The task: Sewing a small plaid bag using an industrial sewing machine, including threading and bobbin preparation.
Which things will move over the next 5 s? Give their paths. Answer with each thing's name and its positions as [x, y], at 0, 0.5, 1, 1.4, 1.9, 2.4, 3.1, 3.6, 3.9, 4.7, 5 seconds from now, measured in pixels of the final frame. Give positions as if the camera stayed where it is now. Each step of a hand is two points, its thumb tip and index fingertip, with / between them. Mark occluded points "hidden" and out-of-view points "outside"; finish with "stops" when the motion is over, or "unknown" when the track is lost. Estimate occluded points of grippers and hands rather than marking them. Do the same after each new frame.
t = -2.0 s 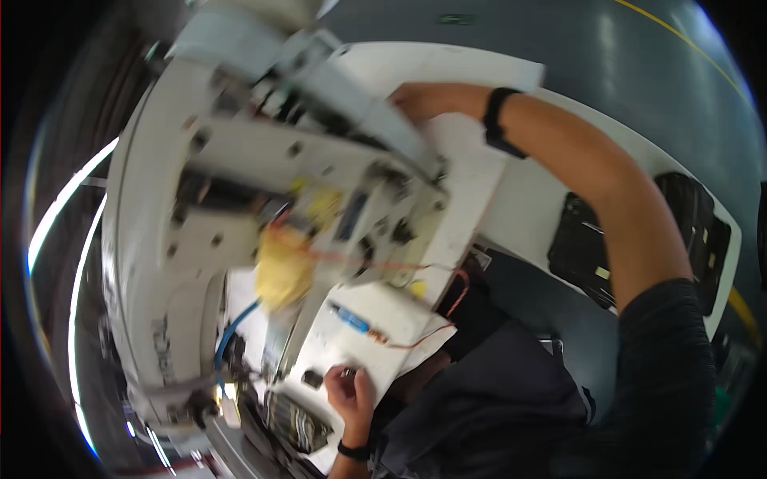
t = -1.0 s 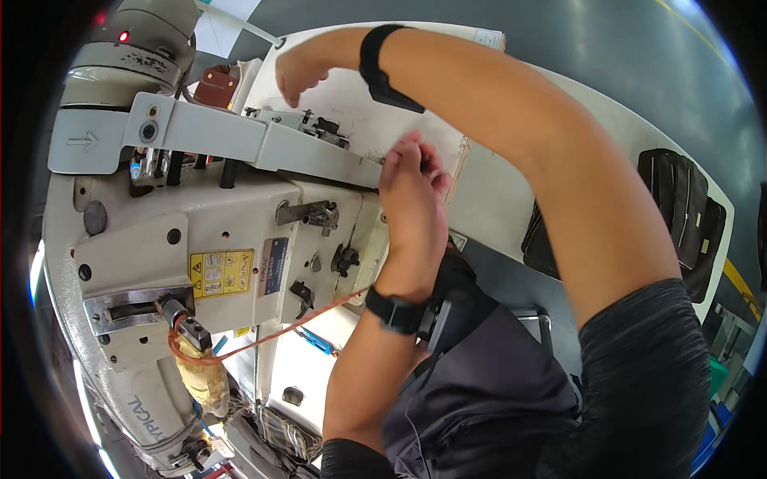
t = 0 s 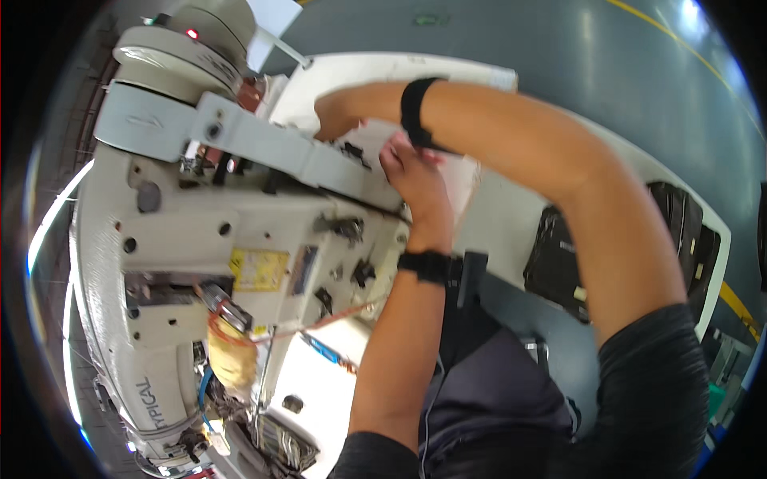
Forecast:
blue thread snips: [324, 350] [324, 350] [324, 350] [324, 350] [324, 350] [324, 350] [324, 350] [465, 273] [579, 193] [348, 133] [401, 100]
left hand: [394, 133]/[403, 127] [401, 141]/[406, 133] [392, 143]/[400, 138] [398, 141]/[403, 130] [404, 134]/[413, 126] [417, 121]/[423, 120] [455, 86]/[455, 86] [427, 133]/[431, 122] [415, 136]/[417, 126] [370, 143]/[368, 135] [445, 208]/[452, 211]
right hand: [314, 144]/[342, 135] [350, 137]/[358, 134] [309, 141]/[313, 138] [320, 139]/[332, 131] [333, 137]/[336, 136] [341, 150]/[372, 127] [410, 381]/[383, 369] [392, 370]/[373, 361] [559, 205]/[559, 183] [351, 142]/[341, 138] [388, 111]/[391, 103]

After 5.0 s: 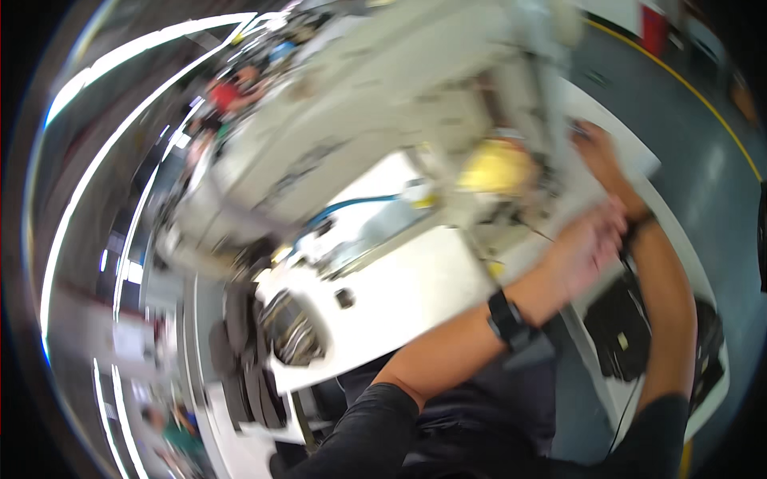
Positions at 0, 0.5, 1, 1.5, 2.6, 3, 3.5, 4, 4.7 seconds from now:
blue thread snips: [580, 129] [458, 308] [473, 236] [574, 359] hidden hidden hidden [529, 367] [436, 264]
round metal bobbin case: hidden hidden hidden hidden hidden hidden hidden [387, 395] [365, 366]
left hand: [604, 209]/[610, 212] [398, 369]/[411, 373] [366, 363]/[375, 368] [353, 358]/[360, 361] [386, 370]/[395, 374] [417, 374]/[427, 378] [428, 373]/[438, 379] [390, 378]/[398, 382] [356, 360]/[369, 357]
right hand: [568, 131]/[570, 126] [464, 304]/[461, 286] [488, 256]/[485, 237] [578, 352]/[579, 352] [591, 351]/[597, 341] [587, 367]/[592, 360] [572, 377]/[576, 372] [514, 364]/[518, 354] [433, 291]/[436, 271]

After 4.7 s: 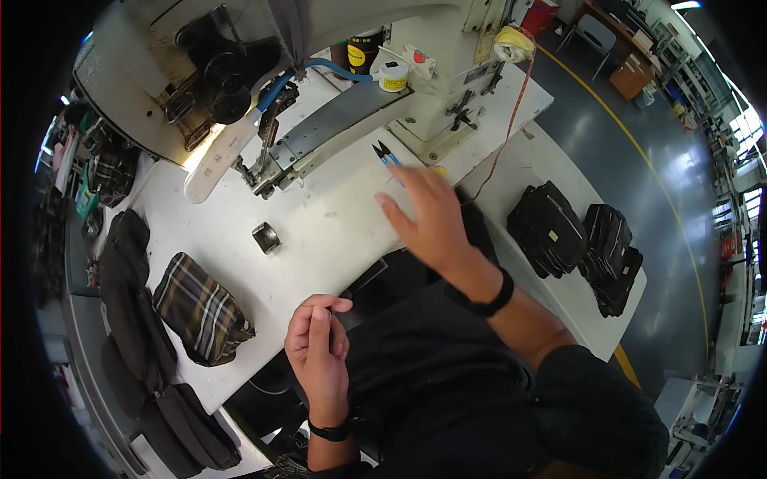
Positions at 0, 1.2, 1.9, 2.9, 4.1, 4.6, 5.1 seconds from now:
round metal bobbin case: [330, 313] hidden [331, 334] [330, 321] [249, 195] [263, 187] [262, 189]
small bobbin of dark thread: hidden [384, 271] [338, 329] [333, 317] [253, 188] hidden hidden
left hand: [316, 307]/[330, 299] [336, 311]/[348, 291] [303, 303]/[342, 284] [332, 323]/[324, 290] [270, 202]/[248, 188] [305, 197]/[260, 181] [253, 192]/[248, 183]
right hand: [390, 194]/[394, 168] [384, 270]/[375, 274] [366, 327]/[328, 320] [344, 300]/[342, 295] [397, 269]/[387, 251] [399, 268]/[390, 252] [522, 172]/[503, 164]

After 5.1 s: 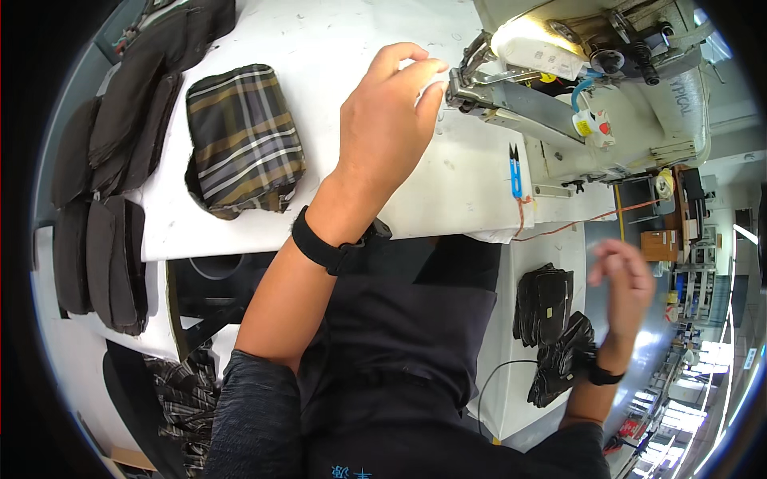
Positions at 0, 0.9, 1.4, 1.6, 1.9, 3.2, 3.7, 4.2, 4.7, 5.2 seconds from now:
curved metal shuttle cover: [384, 131] [384, 131] [384, 131] [384, 131] [384, 131] [384, 131] [384, 131] [384, 131] [384, 131] [419, 91]
cream sewing machine handwheel: hidden [727, 145] [713, 166] [706, 176] [697, 186] [689, 164] hidden hidden hidden hidden
dark sewing thread ends: hidden [439, 94] [442, 87] [445, 107] [452, 106] [459, 85] [442, 80] [409, 114] [456, 115] [472, 130]
left hand: [437, 88]/[438, 77] [430, 85]/[433, 90] [429, 82]/[431, 83] [438, 120]/[439, 118] [441, 117]/[444, 109] [451, 89]/[446, 76] [436, 78]/[425, 72] [393, 121]/[388, 117] [371, 152]/[369, 115] [433, 118]/[422, 77]
right hand: [613, 257]/[604, 242] [714, 125]/[706, 131] [715, 138]/[709, 138] [725, 127]/[720, 123] [704, 168]/[706, 164] [703, 162]/[688, 154] unknown

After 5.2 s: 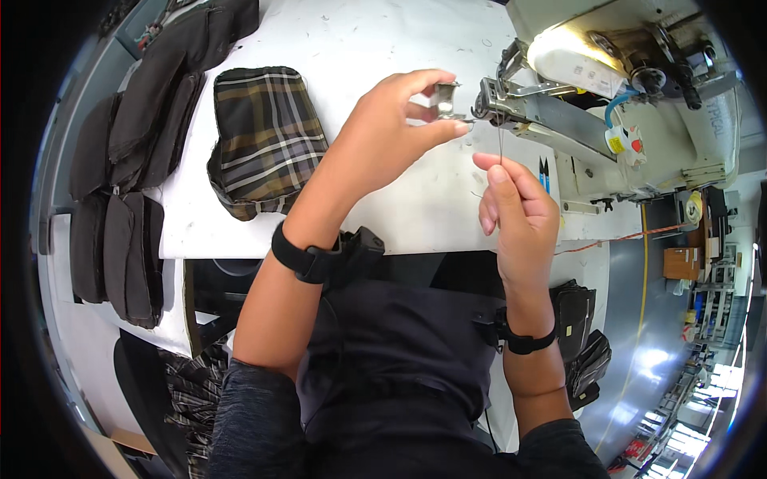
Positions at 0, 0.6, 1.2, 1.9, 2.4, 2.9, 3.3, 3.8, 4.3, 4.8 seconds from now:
curved metal shuttle cover: [445, 101] [459, 93] [461, 93] [475, 96] [461, 97] [426, 86] [483, 106] stops
small plaid bag: [265, 140] [265, 140] [265, 140] [265, 140] [265, 140] [265, 140] [265, 140] [265, 140] [265, 140] [285, 169]
dark sewing thread ends: [500, 144] [498, 147] [490, 150] [472, 143] [467, 144] [477, 151] [453, 143] [448, 78] [461, 131] [461, 131]
left hand: [459, 130]/[448, 85] [472, 117]/[456, 77] [469, 121]/[461, 79] [478, 123]/[469, 81] [457, 118]/[453, 78] [416, 40]/[429, 45] [449, 106]/[454, 134] [432, 75]/[412, 97] [206, 162]/[190, 124] [231, 173]/[232, 154]
right hand: [494, 170]/[475, 157] [494, 176]/[475, 163] [489, 180]/[469, 169] [467, 167]/[448, 162] [469, 175]/[449, 167] [480, 183]/[461, 176] [442, 182]/[434, 168] [445, 201]/[441, 190] [449, 201]/[444, 191] [381, 203]/[381, 187]

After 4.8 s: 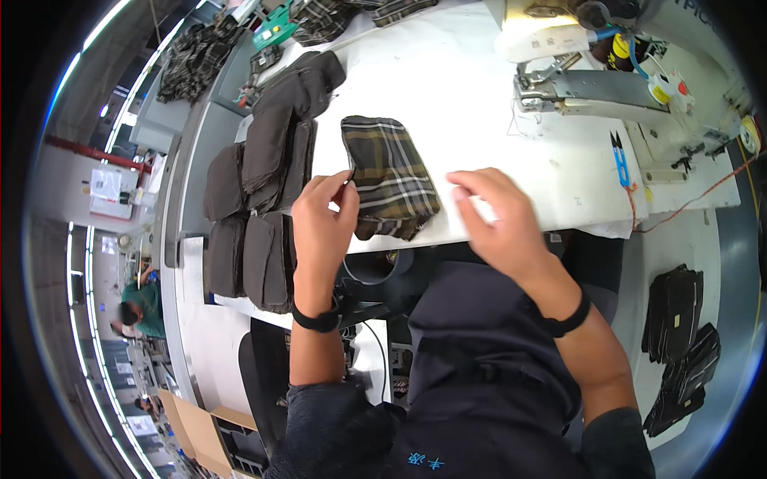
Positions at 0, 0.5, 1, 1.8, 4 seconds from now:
small plaid bag: [388, 177] [437, 198] [433, 167] [435, 178] [460, 131]
left hand: [350, 185]/[349, 172] [395, 198]/[406, 186] [384, 173]/[383, 165] [403, 202]/[411, 184] [481, 64]/[486, 48]
right hand: [461, 191]/[460, 179] [469, 188]/[469, 174] [527, 206]/[531, 179] [471, 227]/[467, 263] [535, 113]/[519, 113]

